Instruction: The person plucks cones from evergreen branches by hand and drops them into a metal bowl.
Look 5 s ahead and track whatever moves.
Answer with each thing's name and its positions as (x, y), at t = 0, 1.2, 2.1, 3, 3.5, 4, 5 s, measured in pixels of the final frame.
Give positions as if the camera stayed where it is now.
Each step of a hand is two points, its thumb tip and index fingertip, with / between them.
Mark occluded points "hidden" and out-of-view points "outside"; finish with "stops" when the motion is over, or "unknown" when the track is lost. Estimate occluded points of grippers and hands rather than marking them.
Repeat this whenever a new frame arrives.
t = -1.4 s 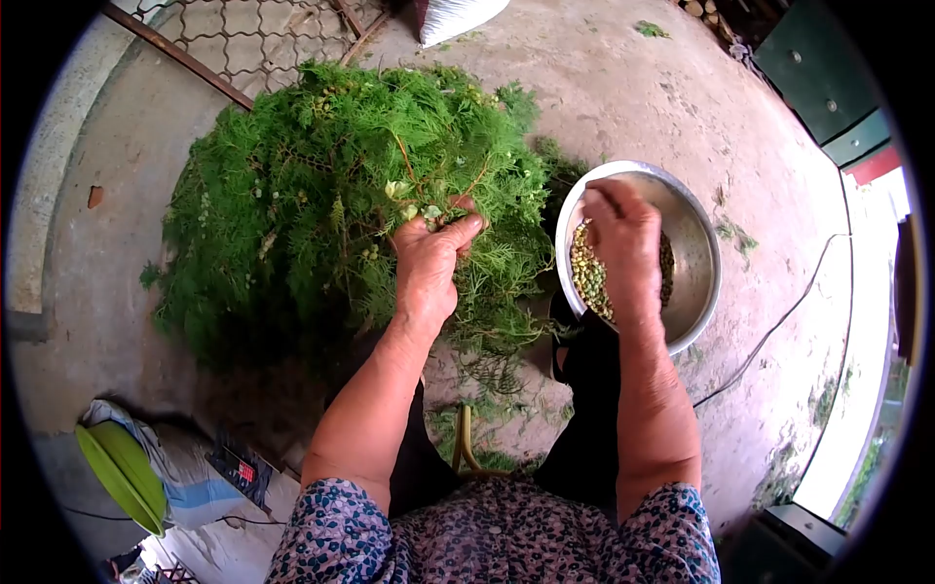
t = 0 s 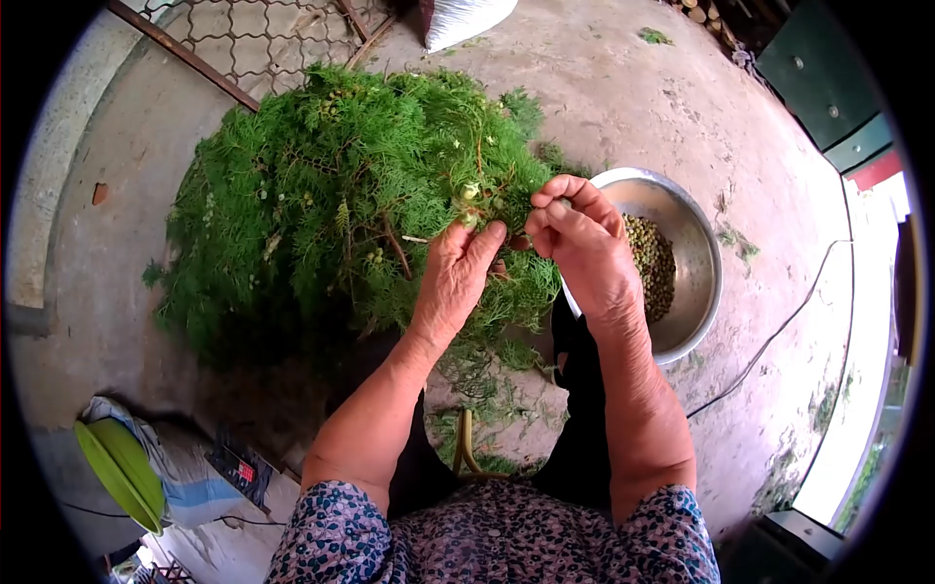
evergreen branch with cones: (485, 197) (511, 208) (503, 208) (510, 213) (510, 214) (514, 227) (546, 240)
left hand: (500, 221)/(510, 220) (504, 235)/(514, 232) (507, 233)/(505, 229) (501, 236)/(500, 235) (506, 240)/(504, 243) (490, 250)/(489, 243) (513, 264)/(513, 248)
right hand: (559, 194)/(548, 185) (536, 228)/(516, 234) (511, 244)/(517, 238) (537, 226)/(532, 216) (529, 230)/(528, 223) (574, 215)/(568, 201) (604, 242)/(599, 225)

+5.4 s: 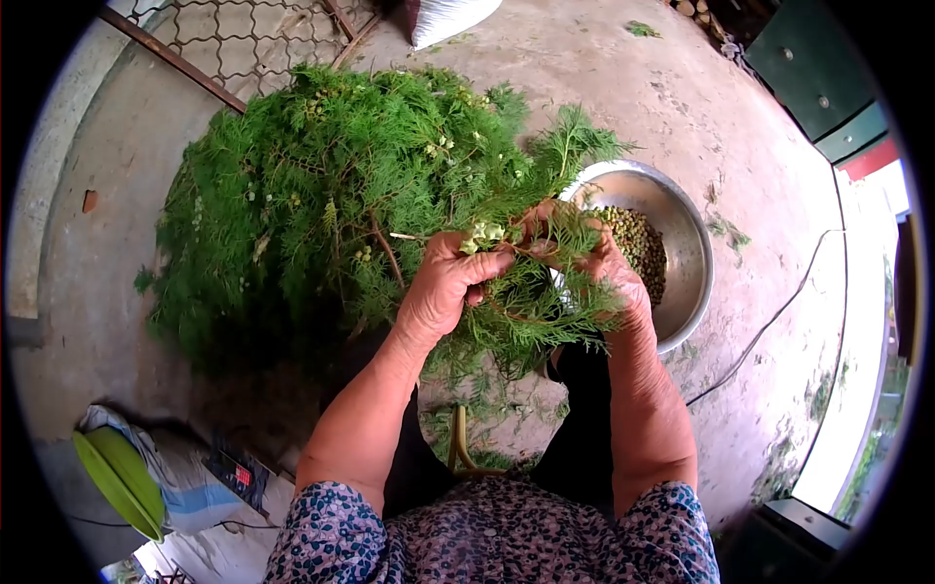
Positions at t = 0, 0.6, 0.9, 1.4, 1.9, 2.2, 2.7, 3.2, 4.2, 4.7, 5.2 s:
evergreen branch with cones: (529, 237) (531, 241) (526, 225) (512, 228) (534, 239) (527, 238) (511, 252) (514, 259) (590, 364) (652, 372) (573, 378)
left hand: (502, 260)/(505, 243) (511, 242)/(511, 248) (509, 243)/(510, 247) (499, 238)/(503, 242) (526, 251)/(527, 256) (530, 258)/(523, 266) (526, 261)/(525, 268) (520, 256)/(514, 259) (602, 373)/(597, 335) (612, 410)/(617, 371) (512, 418)/(517, 387)
right hand: (572, 242)/(544, 211) (537, 251)/(527, 230) (554, 237)/(543, 220) (621, 212)/(611, 203) (553, 253)/(551, 232) (536, 255)/(535, 226) (534, 239)/(527, 226) (555, 227)/(541, 222) (649, 402)/(642, 387) (677, 480)/(672, 458) (710, 468)/(703, 447)

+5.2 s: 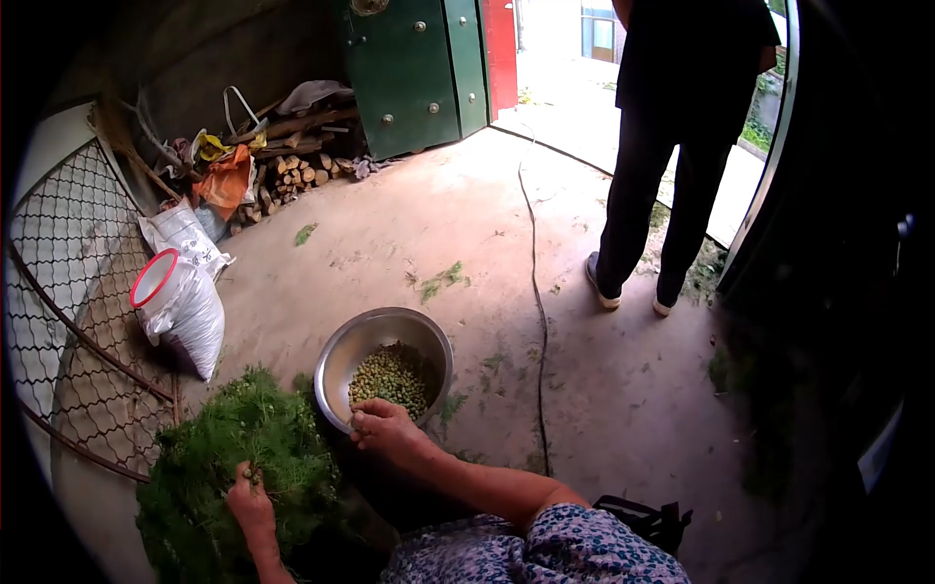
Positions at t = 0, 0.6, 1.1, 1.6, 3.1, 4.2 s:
evergreen branch with cones: (263, 445) (302, 454) (309, 450) (316, 449) (321, 453) (324, 451)
left hand: (255, 472)/(249, 461) (303, 480)/(299, 468) (316, 476)/(315, 472) (322, 476)/(319, 475) stops
right hand: (357, 414)/(351, 412) (332, 394)/(324, 372) (325, 464)/(306, 453) (326, 477)/(308, 467) (317, 487)/(308, 478) (312, 471)/(314, 470)

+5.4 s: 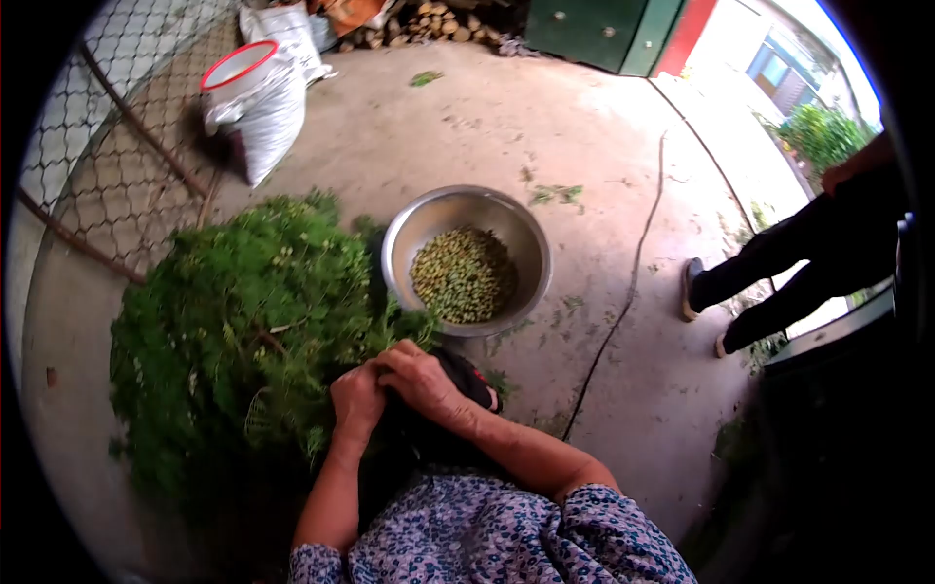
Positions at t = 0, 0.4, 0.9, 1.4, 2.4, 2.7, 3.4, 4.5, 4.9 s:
evergreen branch with cones: (392, 343) (391, 344) (346, 370) (192, 385) (238, 397) (225, 405) (223, 361) (233, 320) (238, 320)
thin evergreen sprig: hidden hidden hidden hidden (340, 413) (346, 406) (380, 221) (292, 329) (300, 330)
left hand: (381, 370)/(383, 367) (374, 372)/(378, 367) (341, 361)/(341, 357) (130, 392)/(148, 392) (165, 417)/(167, 397) (157, 413)/(162, 400) (175, 383)/(178, 368) (206, 347)/(215, 323) (202, 351)/(212, 329)
right hand: (387, 379)/(380, 362) (379, 393)/(375, 386) (463, 270)/(462, 250) (390, 328)/(382, 315) (369, 392)/(371, 388) (381, 327)/(372, 315) (458, 216)/(451, 218) (345, 335)/(335, 324) (339, 352)/(322, 347)

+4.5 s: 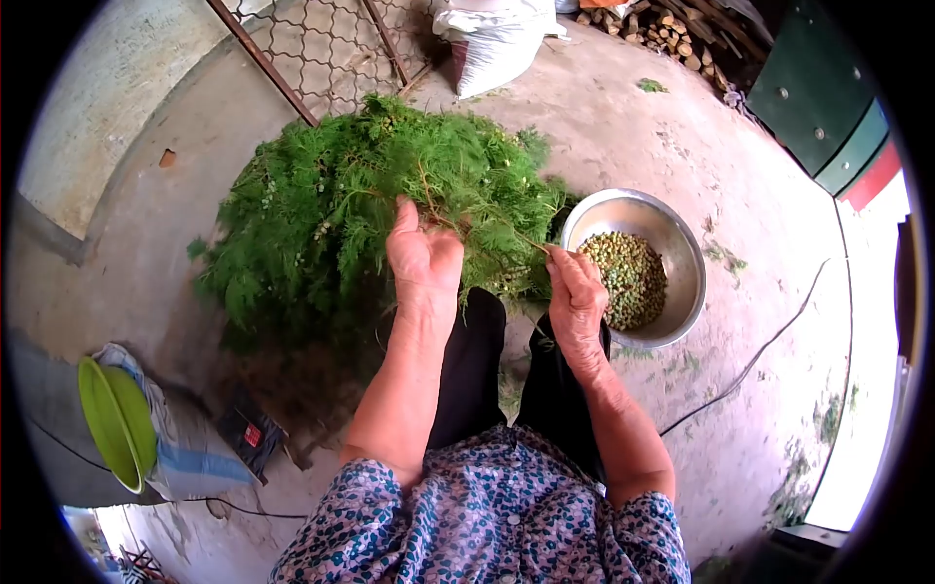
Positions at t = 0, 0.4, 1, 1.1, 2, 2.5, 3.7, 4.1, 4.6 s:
evergreen branch with cones: (446, 190) (458, 192) (489, 212) (492, 224) (466, 250) (449, 241) (573, 239) (746, 283) hidden
thin evergreen sprig: (508, 231) (511, 236) (623, 211) (610, 240) hidden hidden hidden hidden hidden
left hand: (402, 198)/(423, 183) (398, 199)/(420, 185) (434, 203)/(464, 188) (445, 209)/(471, 199) (417, 229)/(428, 222) (397, 233)/(407, 219) (460, 212)/(486, 206) (529, 264)/(530, 255) (507, 273)/(506, 251)
right hand: (555, 266)/(554, 250) (537, 276)/(524, 263) (557, 289)/(545, 284) (560, 292)/(547, 283) (509, 327)/(519, 289) (500, 313)/(502, 283) (604, 299)/(620, 305) (786, 367)/(784, 388) (752, 334)/(750, 329)

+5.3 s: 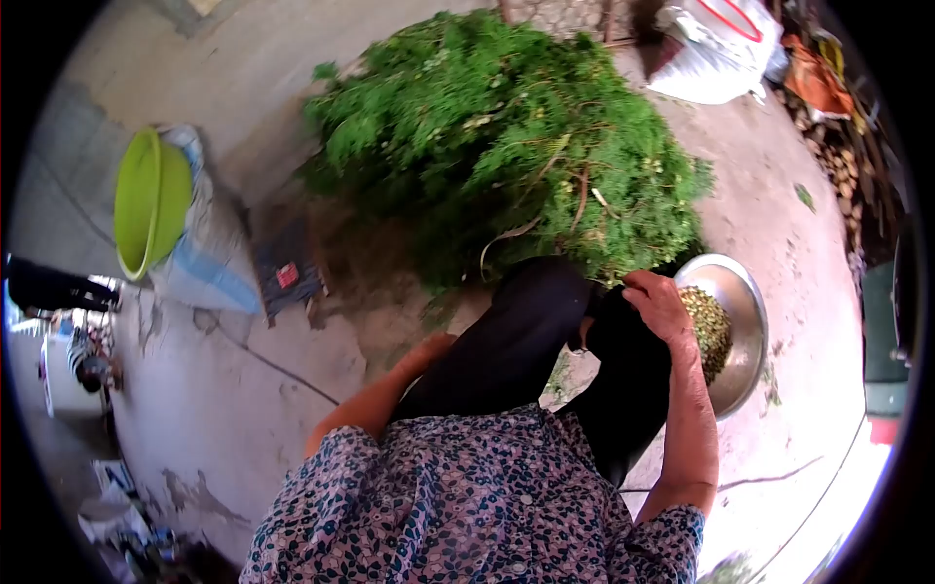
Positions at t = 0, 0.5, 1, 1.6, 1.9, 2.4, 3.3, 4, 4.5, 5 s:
small evergreen branch with cone cluster: hidden hidden hidden (459, 246) (452, 228) (438, 150) (587, 132) (593, 143) (600, 147) (606, 151)
left hand: (459, 351)/(462, 349) (437, 369)/(443, 372) (431, 324)/(426, 322) (477, 265)/(473, 271) (456, 253)/(453, 260) (435, 196)/(445, 191) (573, 122)/(575, 140) (600, 138)/(589, 147) (609, 143)/(603, 150) (620, 151)/(607, 155)
right hand: (629, 293)/(629, 277) (600, 287)/(595, 269) (559, 278)/(553, 259) unknown

